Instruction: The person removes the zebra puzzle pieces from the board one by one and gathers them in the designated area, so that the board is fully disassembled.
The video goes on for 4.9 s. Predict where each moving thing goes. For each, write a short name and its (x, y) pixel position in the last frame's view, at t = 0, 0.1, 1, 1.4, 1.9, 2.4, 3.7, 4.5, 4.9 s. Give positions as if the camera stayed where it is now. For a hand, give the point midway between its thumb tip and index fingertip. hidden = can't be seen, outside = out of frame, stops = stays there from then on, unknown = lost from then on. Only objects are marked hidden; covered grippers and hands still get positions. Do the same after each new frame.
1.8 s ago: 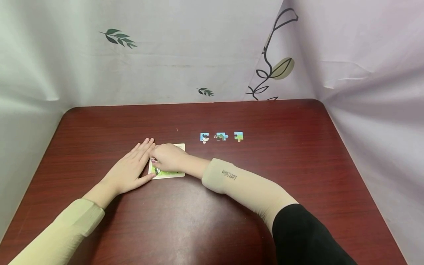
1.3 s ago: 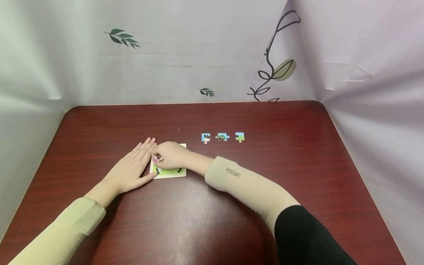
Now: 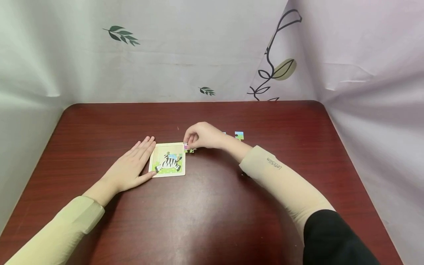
pink puzzle piece with zebra muzzle: (189, 149) (193, 150) (208, 151) stops
right hand: (182, 148) (186, 148) (202, 149) (201, 149) (200, 150) (192, 145) (163, 156) stops

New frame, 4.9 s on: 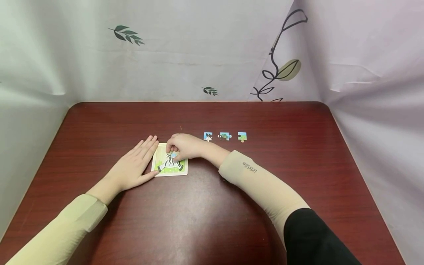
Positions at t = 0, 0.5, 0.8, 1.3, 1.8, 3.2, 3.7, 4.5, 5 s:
puzzle piece with striped zebra body: (171, 158) (171, 157) (170, 158) (171, 157) (172, 158) (221, 150) (226, 152) stops
right hand: (166, 158) (166, 158) (166, 158) (167, 158) (165, 153) (217, 143) (223, 145) (223, 150) (220, 147)

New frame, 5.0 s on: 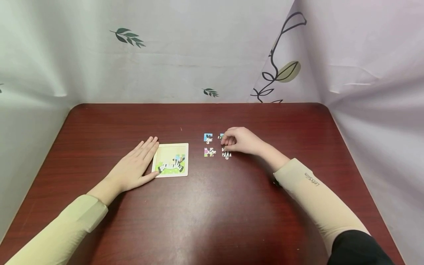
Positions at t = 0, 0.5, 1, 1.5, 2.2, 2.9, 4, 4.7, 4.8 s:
right hand: (221, 148) (202, 147) (183, 153) (175, 156) (174, 160) (174, 160) (174, 160) (174, 162) (174, 164)

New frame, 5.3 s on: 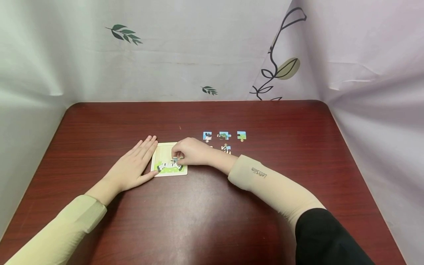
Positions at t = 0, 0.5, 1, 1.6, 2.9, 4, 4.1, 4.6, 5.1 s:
blue-green puzzle piece with zebra tail: (177, 160) (177, 160) (177, 159) (181, 153) (244, 149) stops
right hand: (172, 162) (172, 161) (171, 161) (175, 153) (239, 147) (241, 149) (241, 149) (238, 145) (218, 146)

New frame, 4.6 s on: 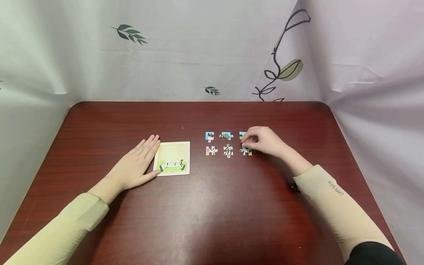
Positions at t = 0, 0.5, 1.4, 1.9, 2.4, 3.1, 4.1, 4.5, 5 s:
right hand: (240, 145) (220, 146) (172, 158) (163, 163) (160, 164) (158, 166) stops

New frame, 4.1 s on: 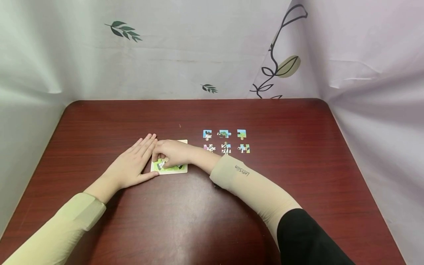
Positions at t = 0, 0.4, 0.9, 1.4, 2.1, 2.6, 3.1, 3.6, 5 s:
green corner puzzle piece with zebra hoof: (160, 165) (159, 165) (160, 165) (160, 165) (183, 162) (203, 163) (209, 165) stops
right hand: (154, 166) (154, 165) (154, 165) (152, 163) (176, 158) (197, 160) (204, 161) (205, 162) (197, 159)

